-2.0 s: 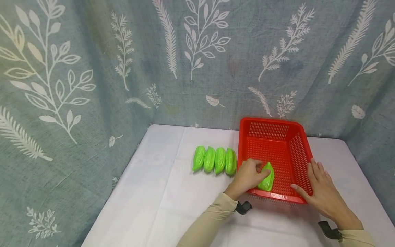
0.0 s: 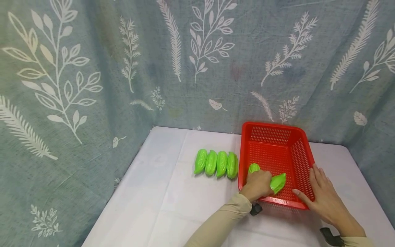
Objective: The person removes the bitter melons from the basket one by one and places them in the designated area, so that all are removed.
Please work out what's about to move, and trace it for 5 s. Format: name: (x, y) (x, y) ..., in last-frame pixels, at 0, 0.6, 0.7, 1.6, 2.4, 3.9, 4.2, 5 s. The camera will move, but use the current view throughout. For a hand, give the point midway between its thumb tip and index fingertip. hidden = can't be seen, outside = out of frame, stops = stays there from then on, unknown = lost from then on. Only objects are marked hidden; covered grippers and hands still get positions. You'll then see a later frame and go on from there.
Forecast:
green bitter melon: (277, 183) (278, 177) (279, 175) (274, 169) (255, 160) (225, 152) (217, 150) (200, 147)
left hand: (263, 190) (267, 182) (268, 180) (263, 171) (243, 163) (213, 154) (205, 153) (188, 151)

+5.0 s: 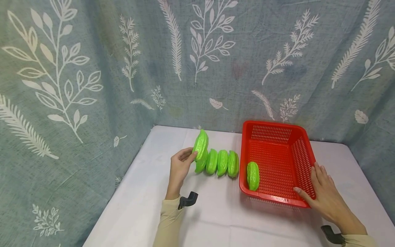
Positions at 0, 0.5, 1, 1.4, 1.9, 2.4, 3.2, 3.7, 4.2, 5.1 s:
green bitter melon: (201, 146) (192, 147) (189, 148) (189, 150) (188, 152) (188, 154) (190, 156) stops
left hand: (188, 150) (179, 150) (176, 152) (175, 153) (175, 156) (176, 157) (177, 159) stops

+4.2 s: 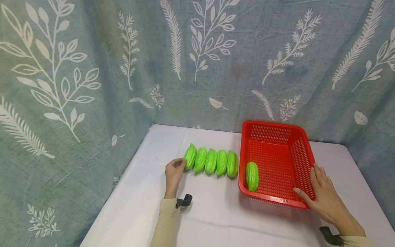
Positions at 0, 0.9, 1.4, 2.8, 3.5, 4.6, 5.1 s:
left hand: (177, 159) (178, 160) (179, 160) (178, 149) (208, 152) (254, 172) (251, 175)

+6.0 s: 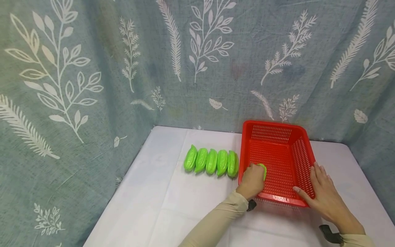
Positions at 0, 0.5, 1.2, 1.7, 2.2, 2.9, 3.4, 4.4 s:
green bitter melon: (262, 173) (267, 173) (269, 171) (266, 171) (265, 170) (256, 164) (247, 161) (231, 153)
left hand: (252, 178) (258, 177) (263, 170) (257, 168) (255, 167) (244, 160) (235, 158) (218, 152)

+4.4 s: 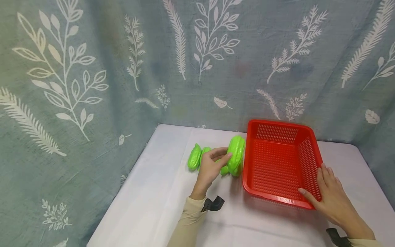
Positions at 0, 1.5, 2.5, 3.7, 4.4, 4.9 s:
green bitter melon: (235, 154) (197, 145) (184, 145) (182, 150) (183, 154) (184, 156)
left hand: (222, 152) (184, 144) (170, 144) (169, 149) (170, 153) (172, 154)

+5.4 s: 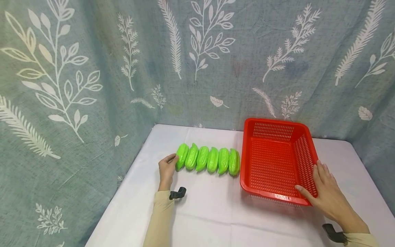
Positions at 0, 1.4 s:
left hand: (170, 155) (161, 152)

